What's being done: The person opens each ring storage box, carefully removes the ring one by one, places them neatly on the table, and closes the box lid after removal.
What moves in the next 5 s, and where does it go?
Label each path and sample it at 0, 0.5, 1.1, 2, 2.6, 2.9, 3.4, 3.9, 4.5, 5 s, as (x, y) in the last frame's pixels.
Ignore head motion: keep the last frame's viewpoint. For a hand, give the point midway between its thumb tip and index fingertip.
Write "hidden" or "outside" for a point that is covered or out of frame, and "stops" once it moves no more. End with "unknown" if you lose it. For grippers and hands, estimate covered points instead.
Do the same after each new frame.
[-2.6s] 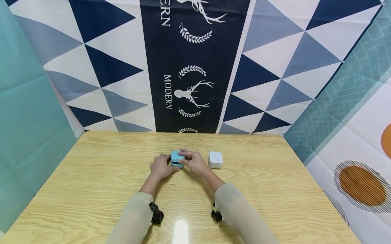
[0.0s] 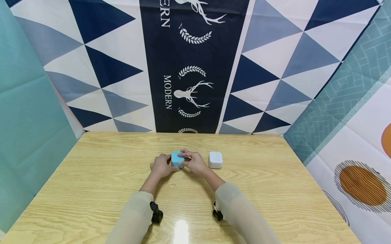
left hand: (183, 161) (183, 161) (182, 161) (182, 155) (190, 153) (198, 154) (209, 157) (215, 159) (217, 162) (217, 162)
right hand: (185, 159) (185, 157) (188, 155) (201, 148) (213, 145) (219, 145) (226, 146) (228, 152) (228, 155) (226, 156)

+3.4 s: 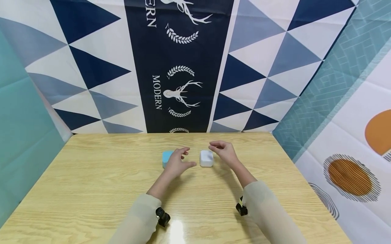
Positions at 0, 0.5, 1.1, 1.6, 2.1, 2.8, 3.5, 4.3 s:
left hand: (199, 155) (206, 157) (208, 161) (208, 160) (210, 159) stops
right hand: (216, 145) (219, 150) (219, 153) (217, 155) (217, 156) stops

